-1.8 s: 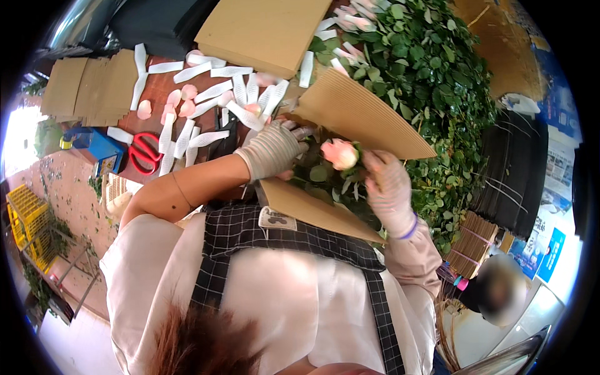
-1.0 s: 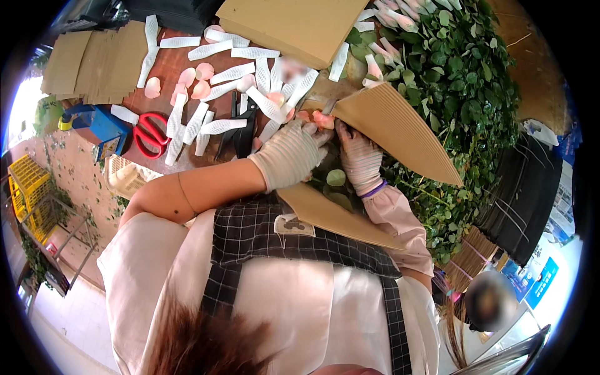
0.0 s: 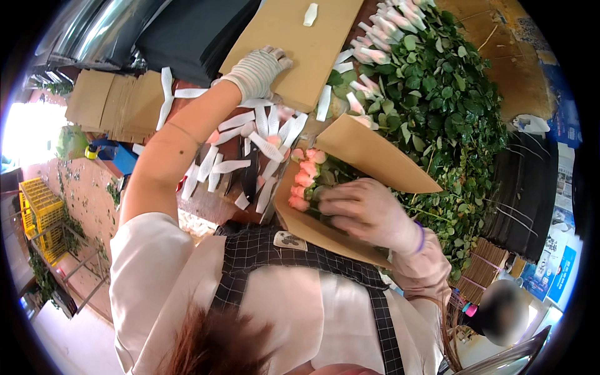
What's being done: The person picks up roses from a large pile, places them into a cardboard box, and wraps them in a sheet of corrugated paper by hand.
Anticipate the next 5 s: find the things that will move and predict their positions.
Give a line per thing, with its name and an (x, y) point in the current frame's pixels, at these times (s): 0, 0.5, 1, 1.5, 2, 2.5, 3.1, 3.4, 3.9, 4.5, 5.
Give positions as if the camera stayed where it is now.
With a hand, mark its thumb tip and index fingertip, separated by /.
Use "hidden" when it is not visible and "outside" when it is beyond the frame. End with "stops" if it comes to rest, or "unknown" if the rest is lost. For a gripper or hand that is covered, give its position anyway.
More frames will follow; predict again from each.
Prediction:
large corrugated paper sheet: (292, 49) (424, 70) (356, 163) (359, 171) (356, 166) (357, 166) (356, 167) (354, 165) (355, 162) (351, 154) (369, 146)
bunch of white mesh sleeves: (206, 171) (206, 171) (206, 171) (206, 171) (206, 171) (206, 171) (221, 165) (186, 189) hidden hidden hidden
handful of pink petals: (205, 127) (205, 127) (205, 127) (205, 127) (205, 127) (205, 127) (205, 127) (205, 127) (216, 126) (166, 182) hidden
left hand: (275, 85)/(284, 61) (347, 92)/(358, 55) (305, 178)/(309, 172) (297, 198)/(281, 201) (196, 126)/(171, 107) (191, 113)/(168, 97) (230, 180)/(212, 151) (189, 204)/(181, 185) (218, 142)/(210, 105) (173, 187)/(172, 174) (122, 297)/(122, 311)
right hand: (339, 224)/(329, 207) (474, 85)/(446, 41) (347, 215)/(351, 194) (304, 211)/(307, 172) (307, 208)/(311, 167) (307, 206)/(311, 165) (309, 204)/(313, 163) (310, 201)/(314, 162) (312, 201)/(316, 163) (315, 196)/(317, 160) (331, 180)/(331, 147)

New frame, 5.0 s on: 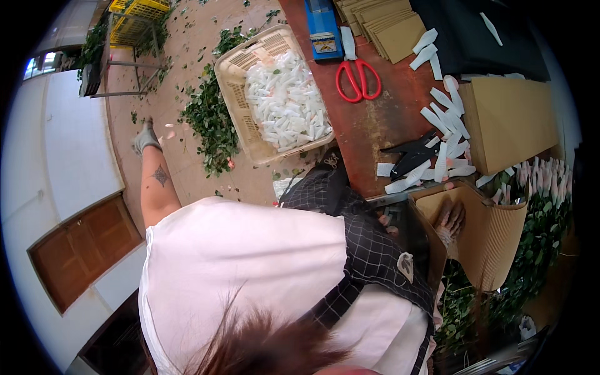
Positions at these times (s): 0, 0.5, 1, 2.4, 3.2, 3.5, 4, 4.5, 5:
large corrugated paper sheet: (473, 230) (471, 232) (460, 233) (460, 236) (465, 240) (470, 234) (477, 234) (475, 230) (469, 232)
black stapler: (411, 155) (411, 155) (394, 144) (407, 85) (407, 85) (407, 85) (407, 85) (426, 95) (425, 139)
bunch of white mesh sleeves: (448, 127) (448, 127) (448, 127) (445, 157) (317, 131) hidden hidden hidden hidden
white mesh sleeve: hidden hidden hidden hidden (371, 161) (387, 194) (327, 93) hidden hidden
left hand: (151, 120)/(137, 131) (411, 133)/(427, 97) (410, 143)/(443, 110) (438, 167)/(445, 149) (290, 143)/(300, 141) (379, 195)/(398, 183) (320, 105)/(321, 94) (423, 111)/(427, 85) (410, 63)/(389, 24)
right hand: (420, 217)/(448, 200) (417, 219)/(446, 201) (407, 222)/(438, 201) (410, 221)/(441, 201) (413, 222)/(443, 203) (418, 222)/(446, 203) (420, 219)/(450, 203) (423, 215)/(451, 203) (415, 219)/(445, 202)

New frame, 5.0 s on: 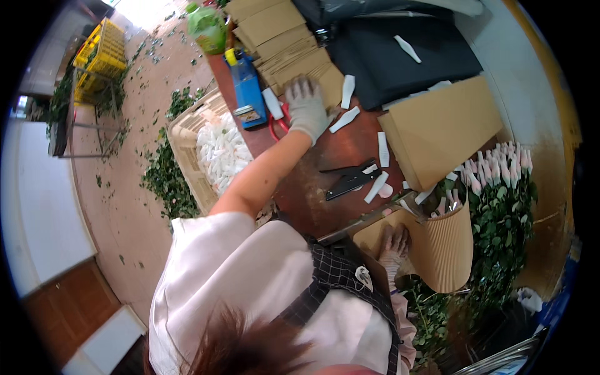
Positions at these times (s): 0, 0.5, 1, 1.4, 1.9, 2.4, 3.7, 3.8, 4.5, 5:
large corrugated paper sheet: (422, 244) (421, 243) (417, 246) (409, 243) (409, 245) (407, 244) (408, 234) (409, 233) (416, 253) (416, 253)
small cardboard square: (323, 86) (321, 85) (324, 89) (387, 236) (376, 242) (371, 236) (375, 244) (377, 243) (395, 248) (395, 248)
pink rose with stem: hidden hidden hidden hidden hidden hidden (487, 335) (489, 345) (415, 274) (361, 265)
white mesh sleeve: hidden hidden hidden hidden hidden hidden (500, 350) (496, 369) (412, 242) (387, 152)
left hand: (332, 107)/(306, 76) (341, 115)/(324, 83) (312, 103)/(320, 77) (376, 224)/(375, 221) (369, 225)/(369, 212) (359, 234)/(366, 216) (362, 248)/(387, 230) (364, 247)/(388, 230) (440, 211)/(435, 242) (389, 223)/(398, 219)
right hand: (365, 248)/(390, 225) (364, 247)/(388, 223) (361, 247)/(386, 223) (361, 253)/(386, 232) (357, 257)/(383, 231) (358, 255)/(380, 231) (482, 333)/(493, 329) (483, 340)/(494, 338) (411, 309)/(419, 290) (368, 296)/(377, 281)

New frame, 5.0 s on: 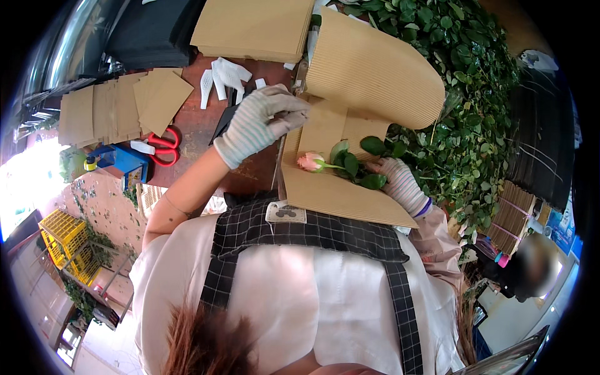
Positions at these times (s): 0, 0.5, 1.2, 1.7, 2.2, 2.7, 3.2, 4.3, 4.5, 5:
pink rose with stem: (337, 166) (343, 161) (411, 157) (406, 155) (412, 169) (401, 145) (317, 161) (323, 148) (321, 152) (341, 165)
left hand: (297, 120)/(301, 108) (324, 145)/(336, 141) (395, 189)/(409, 140) (384, 180)/(395, 135) (400, 167)/(417, 153) (284, 128)/(298, 109) (265, 122)/(266, 109) (101, 162)/(105, 166) (100, 121)/(97, 113) (302, 168)/(308, 153)
right hand: (371, 187)/(367, 165) (386, 176)/(380, 161) (411, 167)/(414, 141) (413, 162)/(412, 144) (401, 165)/(399, 144) (405, 157)/(400, 133) (328, 168)/(332, 162) (343, 161)/(345, 156) (337, 163)/(339, 156) (377, 164)/(378, 149)

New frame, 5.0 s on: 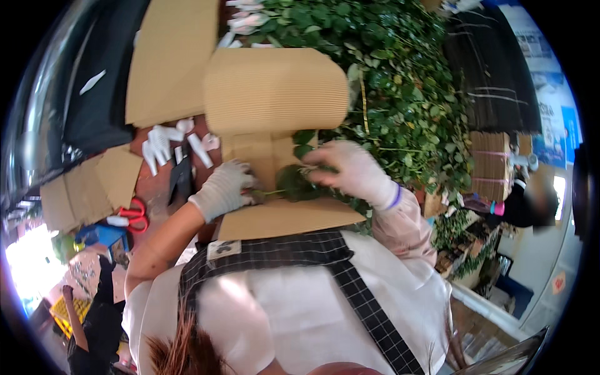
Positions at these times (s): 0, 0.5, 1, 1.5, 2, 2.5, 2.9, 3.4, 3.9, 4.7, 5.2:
pink rose with stem: (286, 187) (286, 190) (288, 181) (285, 187) (280, 201) (280, 201) (271, 193) (278, 190) (268, 193) hidden hidden
pink rose with stem: hidden (344, 110) (434, 81) (311, 155) (338, 137) (262, 177) (281, 178) (285, 176) (279, 166) hidden hidden
pink rose with stem: hidden hidden hidden hidden hidden hidden hidden (357, 103) (493, 63) (291, 136) (321, 153)
white mesh sleeve: hidden hidden (409, 61) (306, 150) (279, 124) (204, 171) stops
white mesh sleeve: hidden hidden hidden hidden hidden hidden hidden hidden hidden (241, 160) (299, 161)
left hand: (254, 201)/(256, 186) (256, 206)/(253, 190) (255, 201)/(256, 182) (333, 177)/(322, 134) (209, 122)/(252, 97) (180, 155)/(169, 140) (263, 204)/(261, 174) (254, 192)/(257, 178) (257, 185)/(257, 172) (288, 192)/(278, 116) (333, 193)/(324, 133)
right hand: (314, 176)/(312, 162) (354, 123)/(350, 109) (468, 115)/(468, 103) (337, 146)/(337, 111) (374, 139)/(367, 118) (283, 181)/(271, 173) (299, 177)/(296, 162) (343, 137)/(350, 128) (481, 108)/(490, 103) (399, 127)/(387, 105) (325, 154)/(312, 126)

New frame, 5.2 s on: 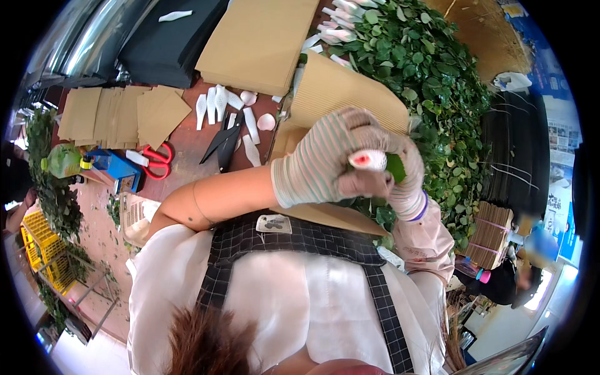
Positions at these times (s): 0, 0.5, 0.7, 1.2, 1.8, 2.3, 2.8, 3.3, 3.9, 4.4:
pink rose with stem: (377, 162) (323, 152) (303, 154) (299, 158) (322, 159) (325, 169) hidden hidden hidden hidden
white mesh sleeve: (367, 160) (284, 160) hidden hidden hidden hidden hidden hidden hidden hidden
left hand: (387, 193)/(393, 145) (292, 169)/(297, 153) (291, 184)/(296, 172) (283, 185)/(284, 171) (296, 180)/(298, 167) (295, 185)/(299, 172) (303, 175)/(305, 172) (313, 163)/(313, 159) (311, 174)/(310, 162) (318, 155)/(315, 151)
right hand: (370, 168)/(373, 140) (359, 157)/(338, 140) (331, 158)/(312, 143) (321, 167)/(307, 153) (358, 166)/(358, 156) (392, 119)/(393, 111) (379, 125)/(382, 109) (386, 103)/(390, 90) (438, 90)/(444, 79) (366, 86)/(365, 76)

